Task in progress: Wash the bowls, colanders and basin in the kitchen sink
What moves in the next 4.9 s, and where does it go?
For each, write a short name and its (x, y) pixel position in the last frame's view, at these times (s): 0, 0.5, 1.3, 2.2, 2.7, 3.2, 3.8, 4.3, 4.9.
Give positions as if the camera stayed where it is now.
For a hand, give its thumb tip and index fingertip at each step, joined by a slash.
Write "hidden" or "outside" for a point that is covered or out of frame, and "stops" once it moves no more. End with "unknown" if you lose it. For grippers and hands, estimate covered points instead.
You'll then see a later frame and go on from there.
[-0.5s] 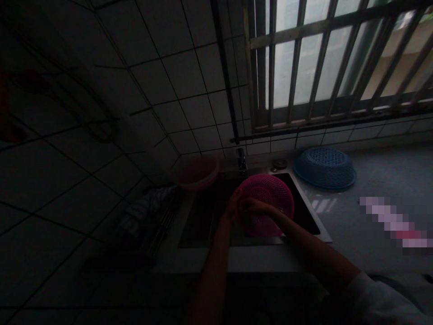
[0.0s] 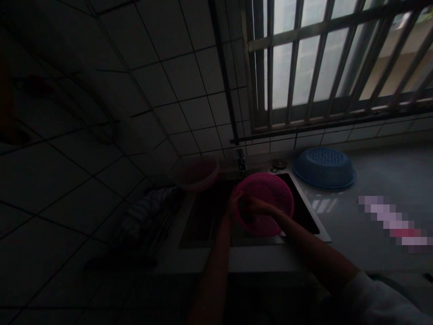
small dark scouring pad: (243, 206) (243, 207) (249, 186) (252, 184) (251, 188) (243, 211) (250, 187) (249, 186) (251, 191)
left hand: (243, 191)/(243, 186) (244, 192)/(243, 190) (243, 188)/(250, 190) (245, 191)/(248, 188) (243, 188)/(251, 190) (240, 188)/(243, 187) (244, 189)/(251, 188) (245, 189)/(251, 190) (247, 192)/(250, 192)
right hand: (243, 211)/(241, 209) (244, 215)/(239, 210) (246, 191)/(246, 189) (252, 189)/(250, 180) (249, 190)/(248, 187) (240, 208)/(238, 208) (252, 183)/(251, 185) (249, 185)/(248, 186) (249, 189)/(249, 194)

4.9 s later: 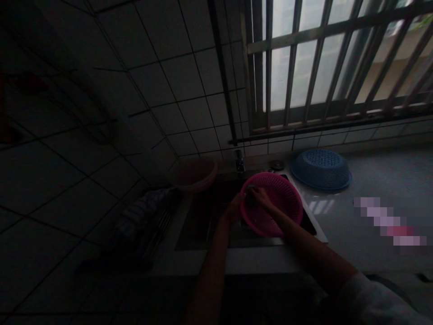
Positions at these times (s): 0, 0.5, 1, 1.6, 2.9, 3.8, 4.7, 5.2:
bright pink plastic colander: (271, 205) (268, 205) (267, 205) (263, 208) hidden (261, 208) stops
small dark scouring pad: (250, 192) (248, 192) (250, 189) (239, 213) (252, 187) (240, 200) (240, 207) (239, 207)
right hand: (247, 190)/(248, 196) (247, 193)/(246, 193) (247, 191)/(247, 190) (240, 213)/(238, 212) (247, 191)/(246, 191) (239, 193)/(237, 191) (239, 212)/(237, 208) (238, 209)/(237, 208)

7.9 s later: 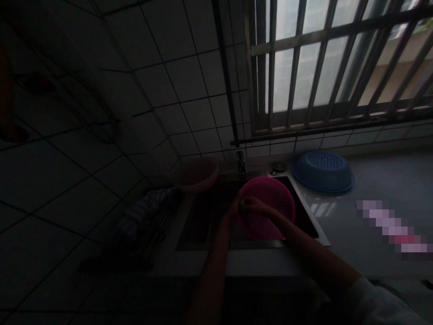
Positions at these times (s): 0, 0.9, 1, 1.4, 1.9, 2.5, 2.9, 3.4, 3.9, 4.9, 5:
small dark scouring pad: (242, 205) (256, 189) (248, 198) (253, 190) (251, 191) (240, 213) (242, 202) (239, 211) (240, 212) (249, 194) (251, 192)
left hand: (243, 191)/(249, 195) (245, 195)/(248, 192) (242, 193)/(242, 191) (247, 195)/(248, 191) (246, 195)/(247, 192) (243, 193)/(243, 192) (244, 194)/(243, 192) (243, 192)/(243, 191) (246, 194)/(241, 189) (246, 195)/(244, 194) (243, 193)/(243, 195)
right hand: (243, 207)/(242, 207) (254, 187)/(253, 188) (246, 199)/(245, 199) (252, 189)/(251, 189) (249, 192)/(248, 192) (240, 212)/(238, 209) (242, 206)/(241, 204) (241, 214)/(239, 212) (240, 215)/(238, 211) (247, 195)/(246, 194) (248, 192)/(248, 192)

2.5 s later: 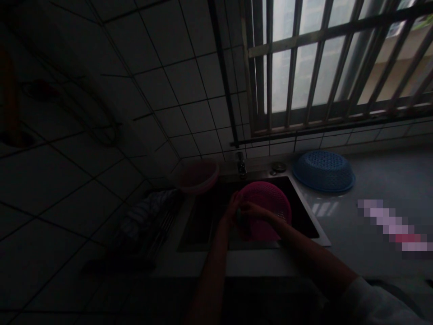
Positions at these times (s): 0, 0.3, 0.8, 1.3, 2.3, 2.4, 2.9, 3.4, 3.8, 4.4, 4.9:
small dark scouring pad: (240, 214) (242, 203) (240, 212) (241, 213) (249, 195) (252, 192) (246, 200) (243, 205) (242, 207) (247, 196) (252, 190)
left hand: (244, 194)/(243, 193) (244, 195)/(244, 193) (243, 193)/(243, 192) (246, 195)/(241, 190) (246, 196)/(245, 195) (243, 194)/(244, 196) (244, 196)/(242, 190) (244, 195)/(242, 189) (241, 193)/(239, 191) (244, 196)/(247, 193) (250, 200)/(249, 194)
right hand: (241, 213)/(239, 210) (243, 207)/(241, 205) (241, 215)/(239, 213) (240, 216)/(239, 212) (247, 196)/(246, 195) (248, 193)/(248, 193) (245, 202)/(244, 201) (242, 205)/(242, 204) (241, 207)/(240, 206) (246, 195)/(245, 194) (252, 188)/(252, 188)

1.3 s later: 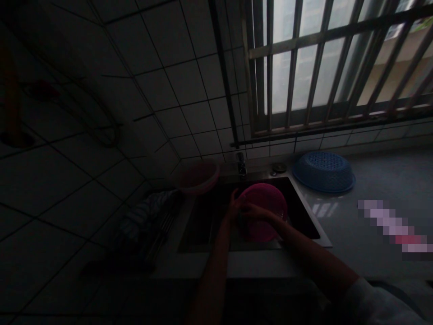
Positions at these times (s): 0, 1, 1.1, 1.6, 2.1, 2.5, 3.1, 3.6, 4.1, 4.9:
bright pink plastic colander: (263, 211) (267, 211) (272, 207) (265, 208) (260, 205) (261, 208) (266, 208) (270, 206) (271, 206) (266, 208)
small dark scouring pad: (241, 213) (249, 195) (252, 193) (246, 200) (243, 205) (242, 208) (247, 196) (253, 191) (257, 188) (253, 194)
left hand: (246, 195)/(241, 190) (246, 196)/(245, 195) (243, 194)/(244, 197) (245, 196)/(243, 190) (244, 195)/(242, 189) (241, 194)/(240, 191) (245, 196)/(247, 194) stops
right hand: (241, 216)/(239, 212) (247, 196)/(246, 196) (249, 193)/(248, 193) (245, 202)/(244, 201) (243, 206)/(242, 204) (242, 208)/(240, 206) (246, 195)/(245, 194) (252, 188)/(252, 188) (253, 188)/(253, 188) (250, 191)/(249, 192)

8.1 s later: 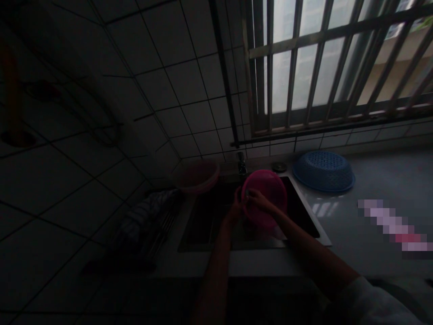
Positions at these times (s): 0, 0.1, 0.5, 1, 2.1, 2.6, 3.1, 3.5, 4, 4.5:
bright pink plastic colander: (264, 200) (260, 200) (261, 200) (264, 204) (268, 203) (268, 201) (265, 205) (264, 203) (263, 205) (269, 207)
small dark scouring pad: (247, 195) (241, 202) (243, 204) (242, 203) (260, 190) (251, 196) (242, 203) (243, 207) (243, 205) (249, 194)
left hand: (247, 197)/(243, 189) (246, 196)/(243, 189) (246, 196)/(248, 195) (246, 197)/(244, 189) (255, 206)/(248, 189) (253, 202)/(247, 188) (247, 196)/(244, 187) unknown
right hand: (246, 198)/(245, 198) (242, 206)/(242, 205) (243, 205)/(243, 205) (243, 207)/(242, 206) (253, 190)/(252, 190) unknown

